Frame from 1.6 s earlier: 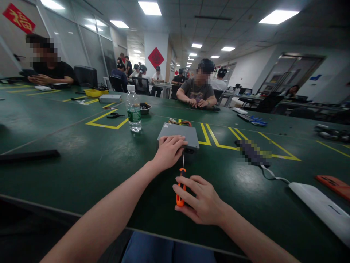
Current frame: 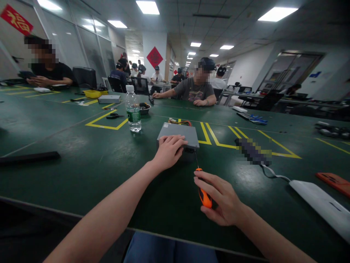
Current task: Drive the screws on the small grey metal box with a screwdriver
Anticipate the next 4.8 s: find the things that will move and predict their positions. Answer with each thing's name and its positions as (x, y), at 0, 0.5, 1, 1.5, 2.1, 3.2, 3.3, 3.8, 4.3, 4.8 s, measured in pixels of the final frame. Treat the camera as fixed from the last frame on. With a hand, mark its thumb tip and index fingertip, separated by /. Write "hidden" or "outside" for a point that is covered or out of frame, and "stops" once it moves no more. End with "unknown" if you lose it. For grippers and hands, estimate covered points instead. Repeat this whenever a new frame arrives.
orange and black screwdriver: (202, 184) (198, 186) (195, 185) (197, 186) (197, 186) (197, 186) (197, 185) stops
right hand: (203, 208)/(196, 183) (192, 208)/(196, 190) (194, 210)/(190, 190) (194, 212)/(188, 189) (192, 207)/(191, 191) (193, 207)/(195, 192) (192, 206)/(195, 194) (192, 208)/(190, 195) (191, 207)/(191, 193) (193, 207)/(187, 191)

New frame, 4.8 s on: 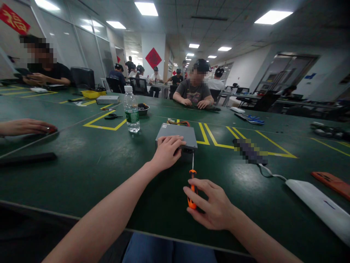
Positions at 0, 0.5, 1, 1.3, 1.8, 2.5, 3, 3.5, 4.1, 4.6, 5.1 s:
orange and black screwdriver: (192, 185) (196, 187) (189, 185) (187, 185) (185, 184) (187, 185) (183, 184) stops
right hand: (191, 207)/(185, 191) (191, 209)/(192, 195) (189, 207)/(187, 192) (186, 208)/(185, 193) (184, 208)/(182, 192) (186, 207)/(185, 196) (183, 209)/(178, 192) (182, 205)/(175, 187) (180, 208)/(176, 188) (180, 209)/(178, 188) (177, 211)/(176, 189)

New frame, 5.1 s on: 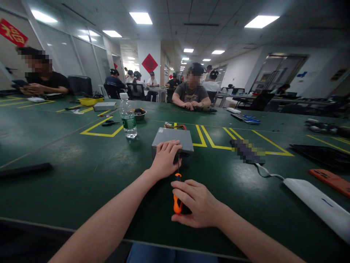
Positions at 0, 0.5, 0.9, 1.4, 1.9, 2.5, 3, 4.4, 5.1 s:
orange and black screwdriver: (178, 188) (178, 188) (177, 187) (177, 188) (178, 187) (178, 187) (179, 186) (180, 188) (193, 186)
right hand: (173, 218)/(173, 195) (170, 223)/(174, 196) (169, 217)/(172, 197) (170, 216)/(171, 194) (173, 213)/(170, 195) (172, 211)/(173, 196) (173, 212)/(172, 193) (175, 208)/(177, 199) (190, 186)/(190, 182)

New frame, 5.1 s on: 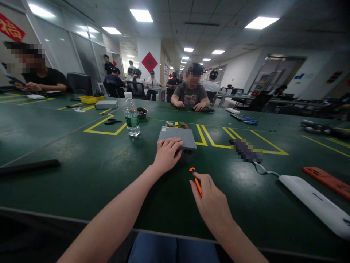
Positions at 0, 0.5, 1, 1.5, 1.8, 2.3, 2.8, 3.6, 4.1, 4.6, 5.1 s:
orange and black screwdriver: (196, 181) (189, 183) (189, 183) (201, 186) (201, 186) (201, 186) (198, 185) (199, 186) (200, 185) (201, 184) (190, 184)
right hand: (194, 182)/(194, 177) (186, 174)/(187, 177) (185, 171)/(183, 176) (198, 174)/(193, 179) (198, 173)/(194, 178) (196, 174)/(198, 182) (196, 175)/(195, 178) (197, 176)/(195, 176) (199, 175)/(197, 176) (200, 176)/(196, 175) (189, 174)/(184, 175)

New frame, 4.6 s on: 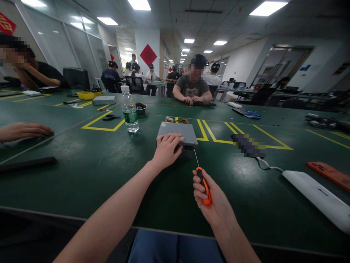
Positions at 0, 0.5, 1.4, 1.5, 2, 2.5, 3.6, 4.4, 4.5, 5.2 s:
orange and black screwdriver: (202, 181) (191, 181) (188, 180) (188, 180) (188, 181) (187, 180) (186, 180) (197, 183) (202, 184) (200, 182)
right hand: (201, 173)/(197, 172) (189, 170)/(184, 172) (186, 170)/(185, 173) (188, 170)/(183, 172) (188, 171)/(181, 170) (186, 170)/(182, 172) (187, 170)/(181, 171) (195, 172)/(190, 175) (198, 172)/(194, 176) (198, 173)/(194, 174)

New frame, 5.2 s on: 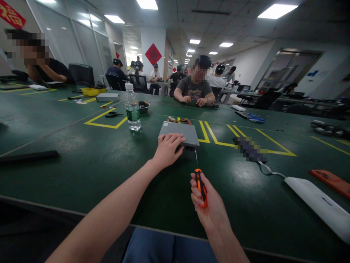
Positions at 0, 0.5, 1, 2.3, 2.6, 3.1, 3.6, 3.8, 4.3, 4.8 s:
orange and black screwdriver: (200, 183) (201, 183) (201, 184) (199, 184) (200, 184) (200, 183) (199, 183) (199, 183) (190, 183) (188, 181)
right hand: (198, 174)/(194, 175) (200, 175)/(195, 175) (200, 173)/(197, 175) (197, 174)/(196, 176) (199, 173)/(195, 174) (197, 174)/(196, 175) (198, 173)/(195, 175) (198, 173)/(192, 174) (189, 172)/(183, 174) (187, 171)/(183, 172)

